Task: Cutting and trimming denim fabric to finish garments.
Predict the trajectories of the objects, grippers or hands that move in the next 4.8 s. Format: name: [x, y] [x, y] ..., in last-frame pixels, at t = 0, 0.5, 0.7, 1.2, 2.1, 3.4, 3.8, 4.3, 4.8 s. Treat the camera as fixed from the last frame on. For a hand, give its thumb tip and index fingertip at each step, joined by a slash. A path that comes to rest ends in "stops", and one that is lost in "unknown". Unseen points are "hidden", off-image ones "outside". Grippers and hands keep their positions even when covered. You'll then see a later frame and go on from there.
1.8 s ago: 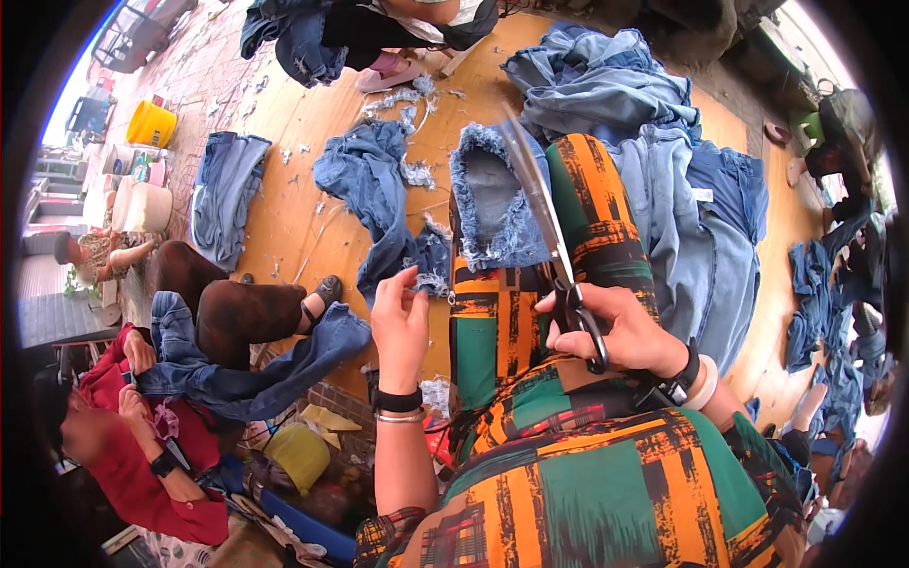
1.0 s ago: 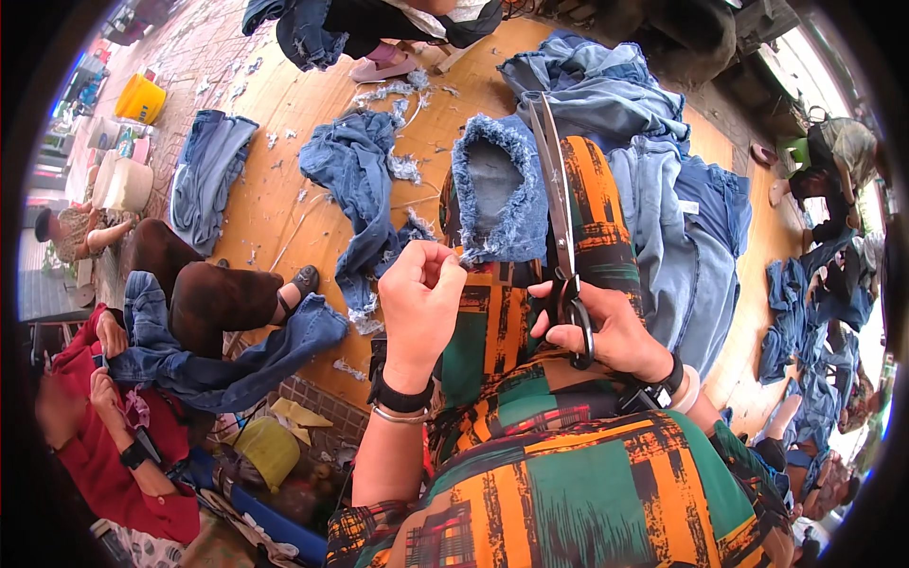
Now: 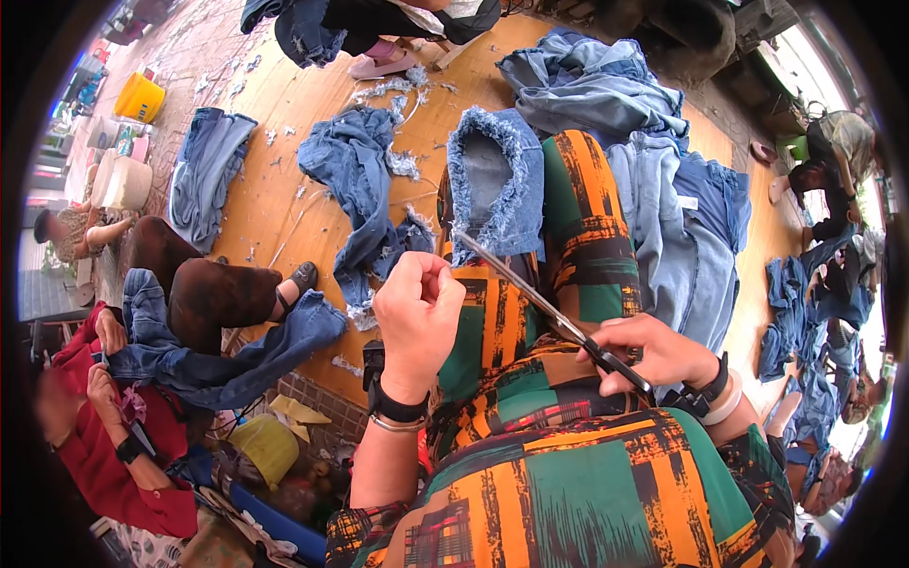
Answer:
large black-handled scissors: [560, 318] [564, 331] [563, 326] [574, 327] [570, 326] [552, 321] [532, 318] [543, 321] [574, 298]
left hand: [446, 272]/[441, 273] [435, 278]/[433, 280] [400, 278]/[397, 273] [461, 261]/[454, 249] [419, 272]/[404, 242] [455, 262]/[449, 258] [458, 269]/[451, 270] [441, 269]/[434, 271] [399, 285]/[393, 277]
right hand: [600, 394]/[583, 357] [617, 400]/[598, 369] [613, 396]/[596, 367] [623, 397]/[603, 371] [623, 395]/[601, 371] [594, 380]/[571, 366] [573, 383]/[547, 366] [577, 375]/[574, 367] [603, 380]/[579, 361]

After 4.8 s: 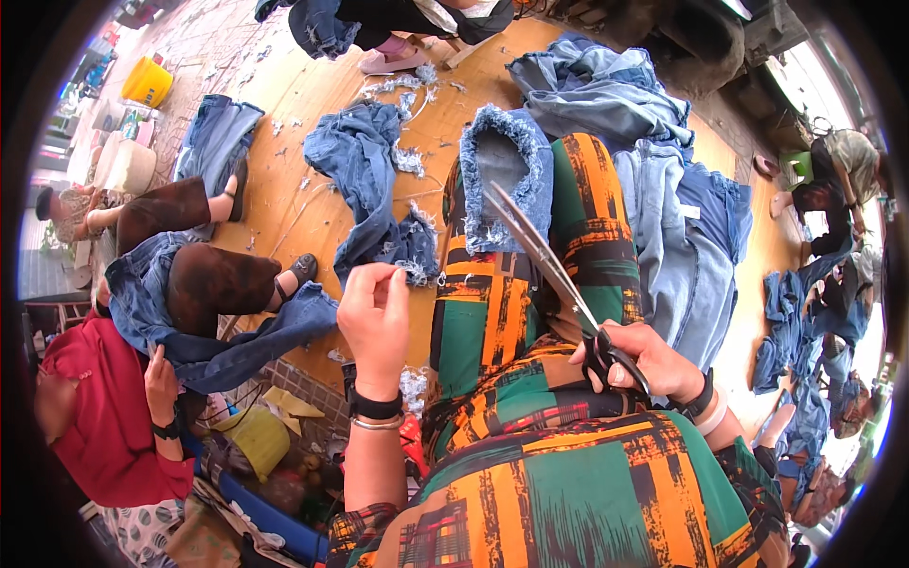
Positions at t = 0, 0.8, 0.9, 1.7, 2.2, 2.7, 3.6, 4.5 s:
left hand: [400, 279]/[395, 271] [465, 261]/[458, 260] [454, 259]/[446, 260] [486, 249]/[475, 223] [475, 250]/[472, 245] [431, 240]/[429, 237] [469, 249]/[469, 246] [479, 252]/[475, 241]
right hand: [602, 381]/[578, 362] [600, 369]/[581, 354] [601, 369]/[581, 355] [616, 366]/[588, 352] [618, 368]/[589, 356] [615, 379]/[592, 369] stops

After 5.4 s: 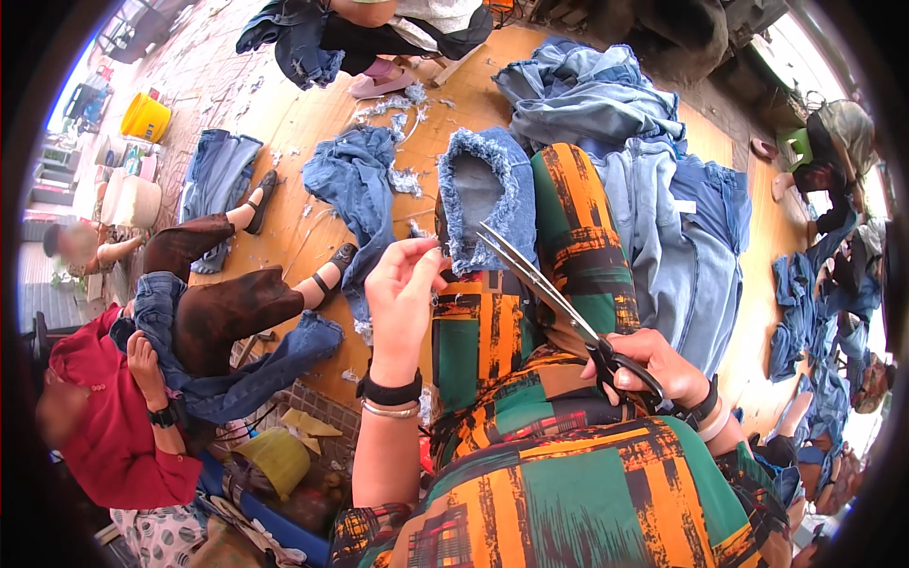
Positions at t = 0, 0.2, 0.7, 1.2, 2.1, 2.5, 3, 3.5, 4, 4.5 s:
large black-handled scissors: [571, 315] [573, 318] [580, 318] [576, 318] [602, 311] [645, 312] [610, 333] [587, 365] [590, 354] [566, 353]
blue jeans with frayed cuff: [487, 199] [489, 201] [489, 203] [485, 201] [500, 197] [533, 194] [550, 180] [552, 174] [546, 179] [541, 186]
left hand: [434, 254]/[436, 243] [447, 254]/[455, 239] [459, 251]/[458, 247] [383, 267]/[375, 242] [504, 269]/[491, 247] [567, 250]/[570, 233] [573, 190]/[582, 181] [581, 220]/[587, 183] [579, 218]/[589, 184] [554, 214]/[563, 202]
right hand: [614, 380]/[591, 376] [614, 383]/[590, 378] [619, 384]/[594, 379] [618, 381]/[594, 378] [633, 382]/[609, 374] [664, 378]/[640, 373] [642, 379]/[650, 347] [636, 383]/[640, 347] [642, 374]/[645, 337] [617, 369]/[615, 339]

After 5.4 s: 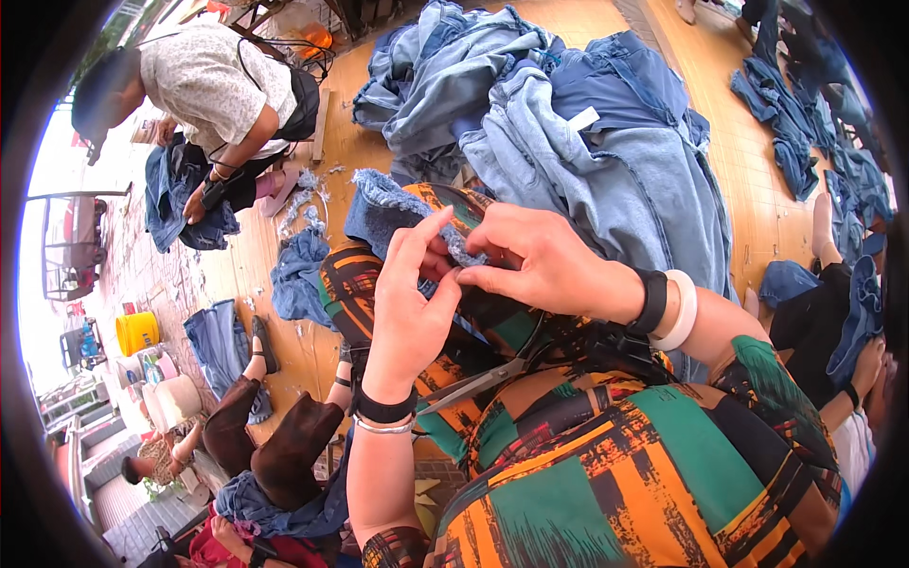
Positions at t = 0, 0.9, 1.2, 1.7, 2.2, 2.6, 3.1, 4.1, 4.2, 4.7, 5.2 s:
blue jeans with frayed cuff: [399, 227] [416, 229] [417, 229] [427, 234] stops
left hand: [455, 277]/[451, 218] [485, 284]/[467, 208] [489, 297]/[475, 237] [483, 307]/[480, 261] stops
right hand: [471, 276]/[476, 249] [492, 246]/[493, 238] [494, 251]/[502, 242] [506, 230]/[506, 224] [496, 246]/[499, 236] [497, 246]/[496, 238] [517, 209]/[522, 204] [509, 236]/[512, 233] [502, 255]/[503, 250] [512, 224]/[514, 221] [497, 252]/[501, 241]

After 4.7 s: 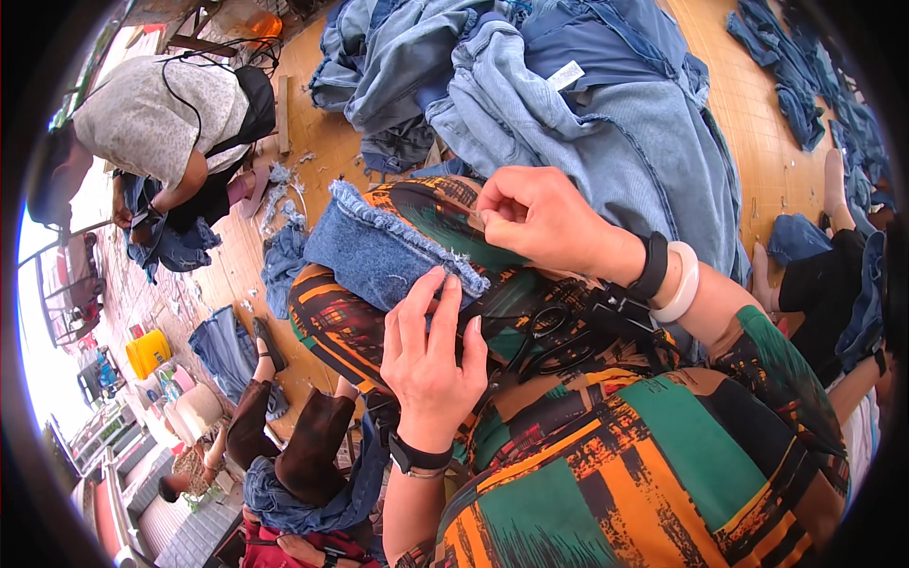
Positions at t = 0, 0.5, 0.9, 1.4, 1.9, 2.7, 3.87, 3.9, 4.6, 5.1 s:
blue jeans with frayed cuff: [389, 253] [389, 253] [391, 252] [387, 255] [388, 255] [372, 247] stops
left hand: [467, 320]/[455, 281] [470, 321]/[456, 281] [472, 321]/[457, 282] [469, 322]/[456, 288] [419, 278]/[420, 226] [428, 279]/[429, 268] [446, 272]/[439, 259] stops
right hand: [488, 219]/[491, 215] [474, 256]/[476, 245] [482, 260]/[484, 252] [506, 188]/[508, 184] [527, 221]/[516, 233] [467, 282]/[471, 267] [491, 249]/[496, 242] [493, 244]/[498, 237] [480, 248]/[483, 242] [511, 191]/[519, 188]

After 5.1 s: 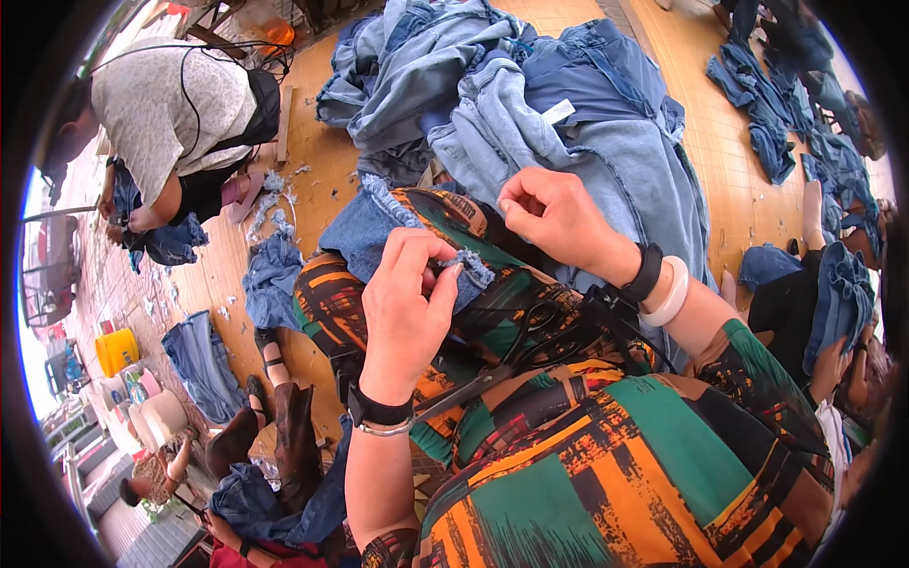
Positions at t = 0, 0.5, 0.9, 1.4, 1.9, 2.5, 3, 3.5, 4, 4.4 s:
blue jeans with frayed cuff: [386, 237] [388, 238] [366, 232] [368, 226] [409, 218] [382, 207] [372, 213] [402, 215] [423, 240] [424, 247]
left hand: [452, 269]/[443, 259] [446, 273]/[441, 262] [425, 273]/[420, 260] [439, 258]/[434, 252] [679, 417]/[683, 414] [512, 283]/[510, 271] [437, 253]/[426, 247] [650, 380]/[656, 385] [663, 440]/[676, 443] [660, 449]/[679, 447]
right hand: [507, 204]/[513, 202] [498, 247]/[493, 233] [442, 265]/[449, 257] [430, 262]/[436, 250] [423, 258]/[432, 243] [432, 255]/[434, 242] [432, 253]/[437, 238] [437, 240]/[441, 226] [426, 242]/[430, 228] [428, 243]/[430, 227]

